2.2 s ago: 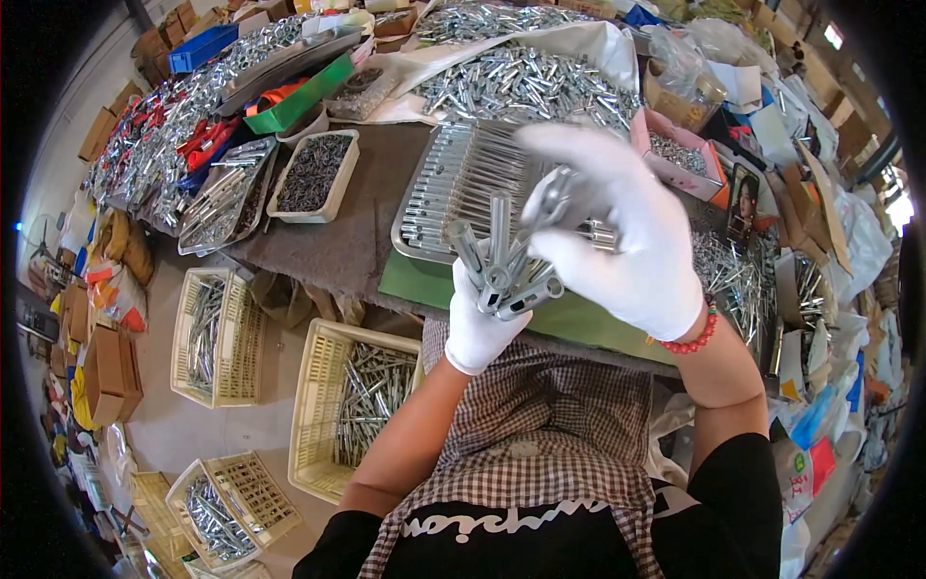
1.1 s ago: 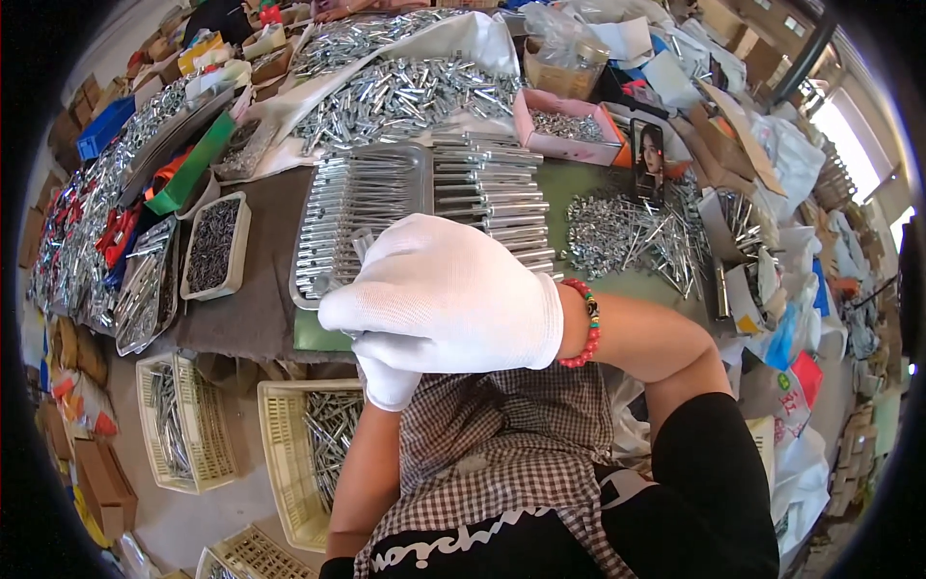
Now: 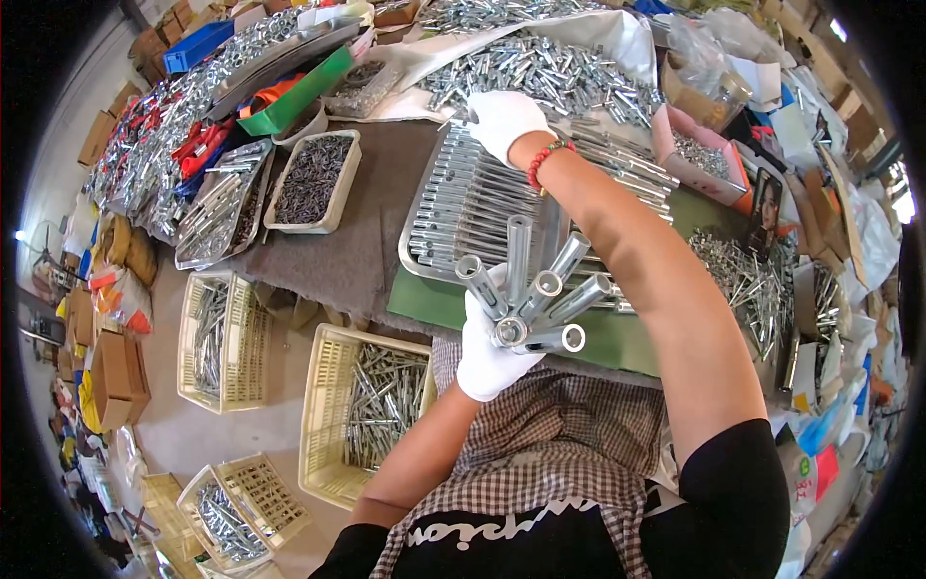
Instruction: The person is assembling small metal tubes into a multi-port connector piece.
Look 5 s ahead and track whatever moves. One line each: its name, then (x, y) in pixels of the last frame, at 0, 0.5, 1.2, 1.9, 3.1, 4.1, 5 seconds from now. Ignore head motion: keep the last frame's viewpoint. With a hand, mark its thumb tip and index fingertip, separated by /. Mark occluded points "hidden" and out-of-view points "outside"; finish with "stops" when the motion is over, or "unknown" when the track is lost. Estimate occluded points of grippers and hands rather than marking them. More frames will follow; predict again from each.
first bunch of metal tubes: (521, 301) (512, 292) (503, 294) (687, 317) (685, 226) (638, 201) (634, 215)
thin metal plunger rod: (470, 122) (645, 199) (563, 310) hidden hidden hidden hidden
left hand: (555, 333)/(504, 272) (540, 320)/(500, 260) (536, 322)/(487, 264) (654, 327)/(659, 292) (657, 237)/(680, 212) (646, 219)/(652, 167) (618, 327)/(649, 292)
right hand: (477, 120)/(478, 117) (659, 172)/(643, 102) (568, 329)/(559, 304) (646, 372)/(748, 258) (689, 241)/(693, 200) (670, 176)/(656, 171) (675, 180)/(657, 168)

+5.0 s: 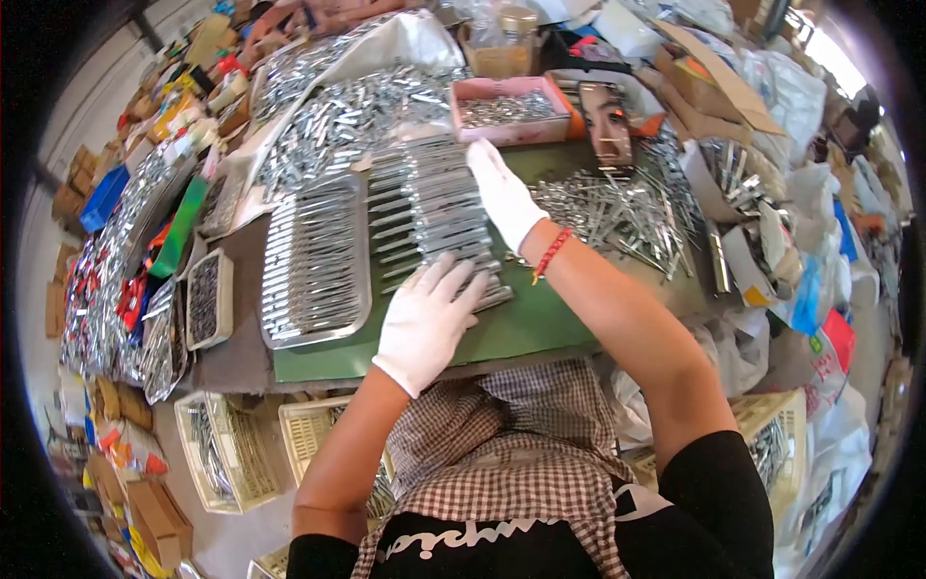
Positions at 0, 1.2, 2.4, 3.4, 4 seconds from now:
left hand: (471, 320)/(483, 274) (538, 390)/(548, 369) (563, 382)/(575, 360) (495, 386)/(501, 372) (549, 412)/(561, 394)
right hand: (478, 150)/(472, 146) (735, 487)/(744, 503) (742, 497)/(752, 502) (766, 498)/(773, 502) (813, 443)/(809, 440)

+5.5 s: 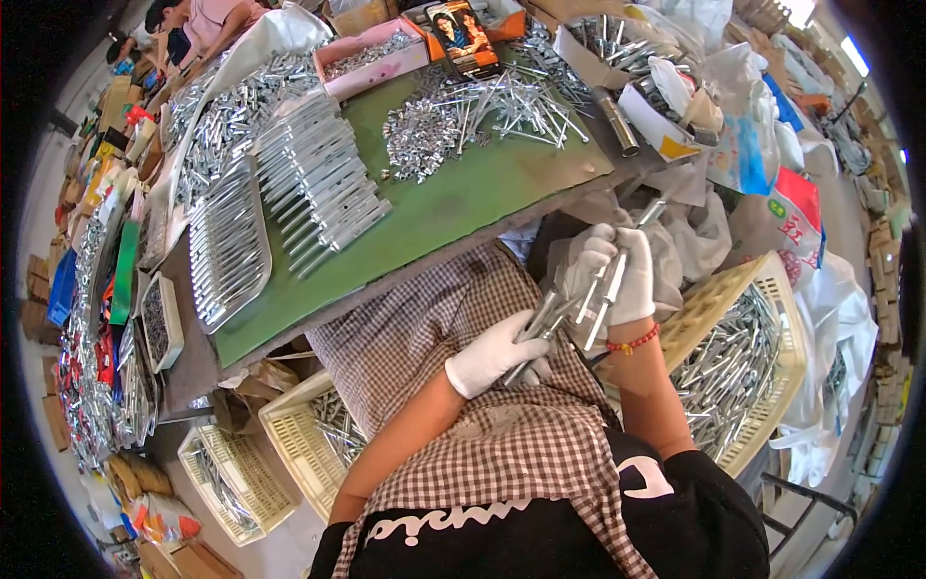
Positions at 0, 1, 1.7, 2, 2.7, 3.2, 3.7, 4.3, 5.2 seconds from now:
second bunch of metal tubes: (582, 297) (512, 284) (488, 316) (511, 321) (477, 263) (452, 163) (467, 195) (393, 202) (314, 304)
left hand: (551, 341)/(551, 325) (439, 260)/(454, 241) (505, 322)/(517, 293) (511, 314)/(519, 290) (509, 275)/(496, 237) (487, 184)/(446, 145) (500, 211)/(481, 169) (402, 218)/(384, 184) (290, 310)/(306, 299)
right hand: (621, 232)/(615, 218) (550, 284)/(549, 271) (545, 274)/(534, 238) (522, 257)/(519, 243) (487, 222)/(465, 194) (438, 205)/(448, 96) (436, 205)/(426, 171) (360, 254)/(342, 150) (214, 190)/(213, 187)

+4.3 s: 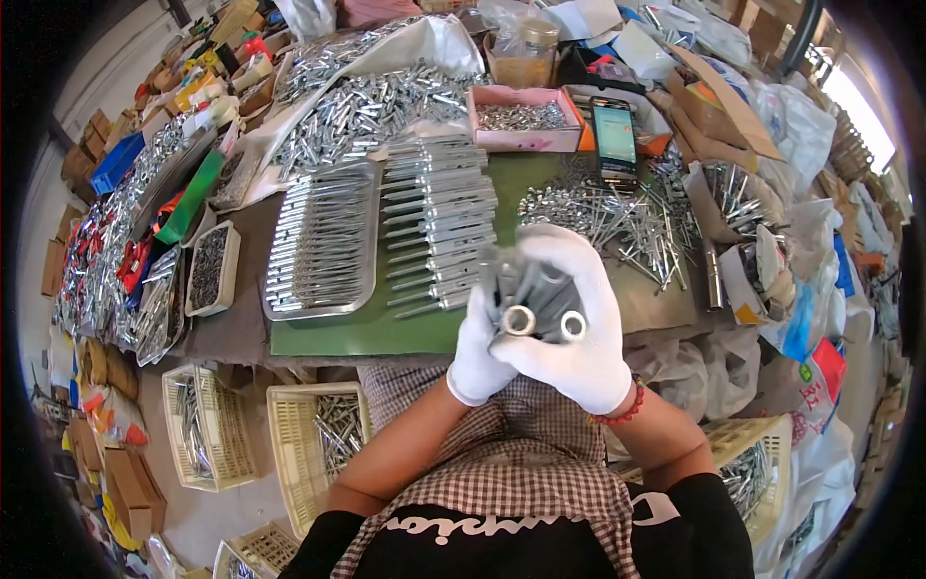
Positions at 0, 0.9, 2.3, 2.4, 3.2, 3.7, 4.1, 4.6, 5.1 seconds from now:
second bunch of metal tubes: (532, 301) (401, 345) (389, 380) (390, 381) (408, 396) (370, 400) (338, 404) (340, 404) (320, 406)
thin metal plunger rod: hidden (315, 170) (318, 316) (319, 319) hidden hidden hidden hidden hidden
thin metal plunger rod: hidden hidden hidden hidden (271, 327) (298, 302) (271, 270) (289, 351) (310, 373)
left hand: (524, 310)/(513, 266) (376, 342)/(389, 332) (353, 348)/(375, 342) (356, 350)/(376, 344) (395, 401)/(376, 375) (372, 407)/(353, 390) (303, 402)/(327, 398) (362, 401)/(324, 387) (374, 407)/(341, 386)
right hand: (501, 349)/(526, 251) (321, 174)/(320, 170) (343, 321)/(313, 294) (344, 323)/(312, 298) (326, 346)/(304, 328) (309, 308)/(312, 290) (292, 287)/(284, 260) (317, 362)/(297, 325) (322, 384)/(308, 363)

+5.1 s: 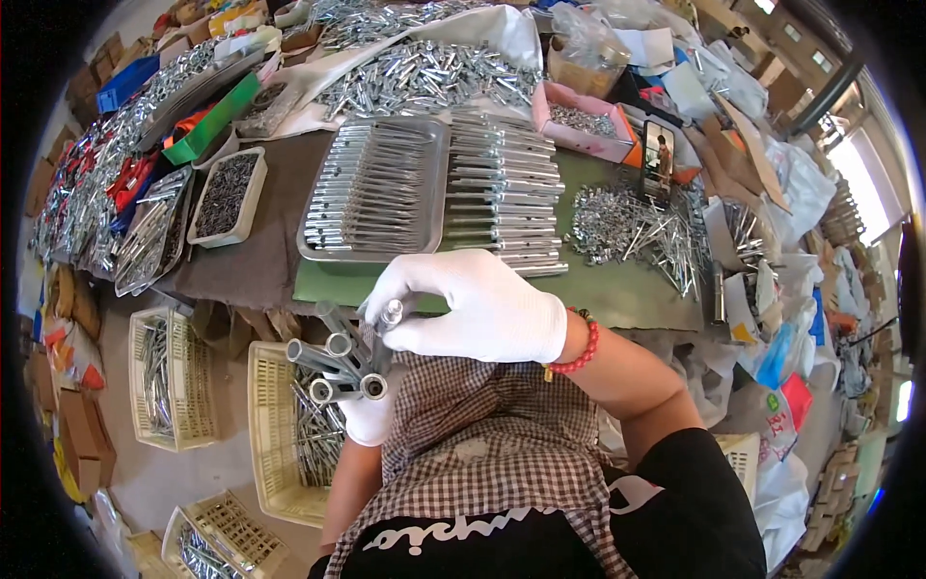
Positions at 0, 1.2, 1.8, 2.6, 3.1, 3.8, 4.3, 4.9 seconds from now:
second bunch of metal tubes: (342, 362) (376, 355) (405, 351) (406, 349) (410, 346) (386, 345) (367, 356) (400, 355)
single metal tube with rod: hidden (409, 325) (419, 338) (446, 323) (443, 328) (526, 260) (615, 269) (619, 263)
left hand: (402, 370)/(369, 342) (408, 366)/(354, 339) (438, 363)/(394, 329) (438, 360)/(397, 329) (445, 358)/(409, 325) (427, 358)/(404, 354) (422, 364)/(387, 337) (433, 366)/(401, 343)
right hand: (399, 330)/(384, 303) (350, 211)/(348, 187) (414, 327)/(391, 305) (445, 327)/(418, 288) (446, 352)/(425, 313) (530, 225)/(538, 218) (632, 219)/(628, 227) (404, 235)/(405, 228)

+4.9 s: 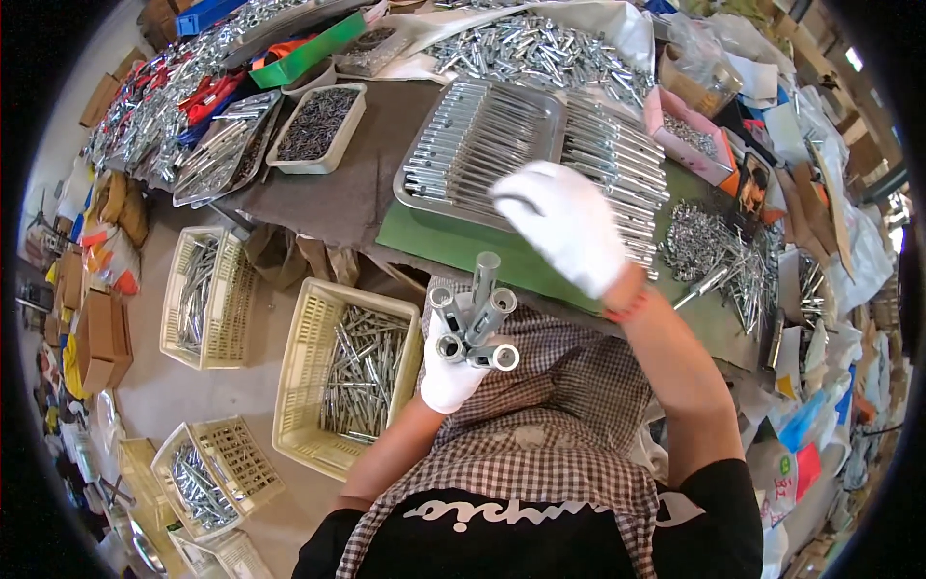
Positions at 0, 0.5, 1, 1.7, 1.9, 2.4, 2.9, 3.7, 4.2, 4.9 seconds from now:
second bunch of metal tubes: (475, 321) (421, 324) (501, 326) (513, 355) (508, 352) (474, 340) (473, 319) (481, 302) (425, 288) (496, 314)
thin metal plunger rod: (451, 200) (422, 183) (589, 211) (521, 325) (518, 323) hidden hidden hidden hidden hidden
thin metal plunger rod: hidden hidden hidden hidden hidden hidden (445, 173) (523, 271) (479, 339) hidden
left hand: (505, 341)/(479, 310) (467, 340)/(437, 309) (507, 344)/(482, 298) (523, 352)/(496, 306) (524, 356)/(492, 310) (477, 333)/(472, 297) (473, 325)/(452, 293) (495, 325)/(465, 288) (439, 310)/(463, 284) (508, 327)/(478, 297)
right hand: (514, 201)/(514, 195) (442, 180)/(442, 174) (600, 195)/(597, 120) (529, 326)/(523, 307) (521, 338)/(507, 315) (470, 315)/(430, 289) (449, 173)/(453, 161) (518, 290)/(493, 230) (486, 351)/(484, 335) (515, 289)/(495, 227)

